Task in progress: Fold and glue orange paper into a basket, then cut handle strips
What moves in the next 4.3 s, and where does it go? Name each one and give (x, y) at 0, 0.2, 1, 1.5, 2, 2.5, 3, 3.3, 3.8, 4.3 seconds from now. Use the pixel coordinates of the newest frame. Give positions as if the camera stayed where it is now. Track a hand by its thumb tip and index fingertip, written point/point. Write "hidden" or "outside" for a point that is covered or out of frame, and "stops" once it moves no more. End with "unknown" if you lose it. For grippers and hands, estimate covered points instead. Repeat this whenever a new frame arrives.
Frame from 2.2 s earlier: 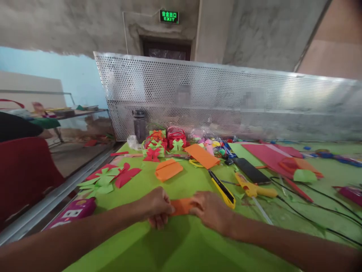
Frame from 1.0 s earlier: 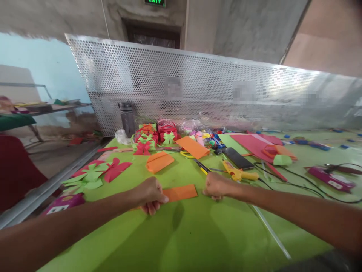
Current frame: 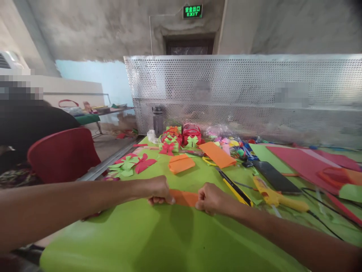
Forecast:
folded orange paper strip: (179, 197) (175, 196) (170, 187) (174, 184) (172, 185) (172, 187) (173, 188) stops
yellow and black utility knife: (235, 189) (235, 189) (235, 189) (228, 178) (229, 183) (225, 183) (226, 187) stops
left hand: (172, 202)/(170, 201) (164, 200)/(157, 202) (186, 216)/(195, 193) (187, 213)/(196, 189) (184, 207)/(193, 183) (184, 221)/(195, 195) (184, 221)/(196, 197) (186, 218)/(196, 189) (185, 212)/(195, 188) (197, 177)/(203, 171)
right hand: (201, 207)/(203, 209) (201, 207)/(204, 209) (194, 194)/(191, 194) (226, 188)/(229, 179) (233, 194)/(231, 188) (235, 198)/(229, 189) (235, 202)/(229, 193) (234, 202)/(228, 197) (233, 201)/(226, 196) (233, 197)/(227, 196)

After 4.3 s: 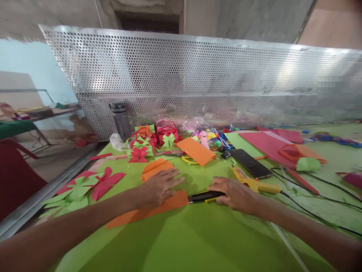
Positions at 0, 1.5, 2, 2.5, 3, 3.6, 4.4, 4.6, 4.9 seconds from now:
folded orange paper strip: (152, 210) (160, 207) (159, 208) (157, 209) stops
yellow and black utility knife: (208, 196) hidden (209, 203) (205, 204) (206, 206) (204, 208) (197, 209) (194, 209) (193, 207)
left hand: (178, 189)/(184, 177) (184, 190)/(191, 187) stops

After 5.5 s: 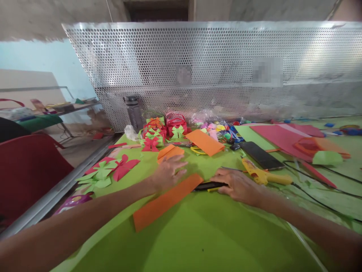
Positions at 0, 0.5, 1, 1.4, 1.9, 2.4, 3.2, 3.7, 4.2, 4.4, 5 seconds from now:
yellow and black utility knife: (212, 186) (210, 189) (209, 191) (206, 193) (201, 197) (195, 202) (188, 206) stops
left hand: (187, 172)/(189, 164) (182, 185)/(191, 183) (182, 186)/(190, 185) (183, 186)/(191, 185) (184, 187)/(191, 186) (183, 187)/(190, 186) (183, 187)/(190, 186) (173, 179)/(181, 174) (161, 202)/(174, 198) (163, 204)/(174, 201) (163, 198)/(173, 196)
right hand: (220, 190)/(212, 186) (218, 191)/(211, 189) (217, 194)/(208, 191) (215, 197)/(207, 194) (210, 200)/(202, 198) (204, 205)/(195, 203) (196, 211)/(189, 207) (197, 210)/(188, 205) (198, 211)/(190, 208) stops

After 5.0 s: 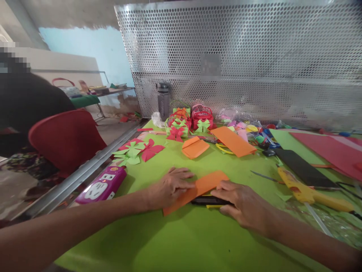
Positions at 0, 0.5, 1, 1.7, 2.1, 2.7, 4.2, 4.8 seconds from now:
folded orange paper strip: (196, 190) (194, 189) (195, 191) (195, 191) (195, 191) (196, 191) (205, 177) (204, 171)
yellow and black utility knife: (211, 202) (211, 201) (206, 202) (202, 205) (196, 208) (184, 229) (268, 173) (268, 173)
left hand: (187, 186)/(196, 186) (189, 187)/(197, 182) (190, 187)/(197, 183) (190, 188)/(198, 184) (189, 187)/(197, 183) (189, 186)/(197, 183) (178, 173)/(189, 171) (175, 171)/(187, 172)
right hand: (222, 207)/(212, 202) (222, 207)/(212, 202) (216, 207)/(207, 202) (211, 211)/(203, 206) (206, 213)/(197, 206) (200, 231)/(195, 228) (230, 174)/(230, 177) (222, 182)/(226, 179)

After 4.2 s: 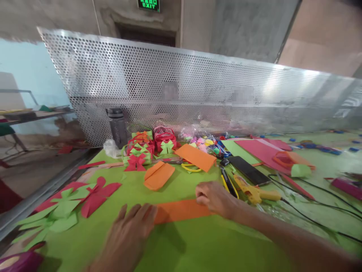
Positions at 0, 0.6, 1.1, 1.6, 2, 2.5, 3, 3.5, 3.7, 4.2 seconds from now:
folded orange paper strip: (175, 212) (173, 204) (175, 205) (175, 225) (174, 227) (178, 234) (173, 233) stops
left hand: (140, 221)/(156, 210) (136, 220)/(154, 212) (140, 209)/(155, 204) (144, 228)/(152, 234) (138, 246)/(147, 249) (162, 238)/(167, 252) (150, 240)/(150, 259) (163, 238)/(162, 255) (162, 234)/(160, 251) (160, 232)/(156, 248)
right hand: (200, 199)/(200, 202) (194, 212)/(197, 206) (195, 197)/(195, 200) (203, 220)/(197, 222) (203, 230)/(198, 233) (192, 238)/(198, 245) (190, 242)/(195, 237) (195, 236)/(198, 239) (199, 228)/(201, 236) (202, 225)/(205, 236)

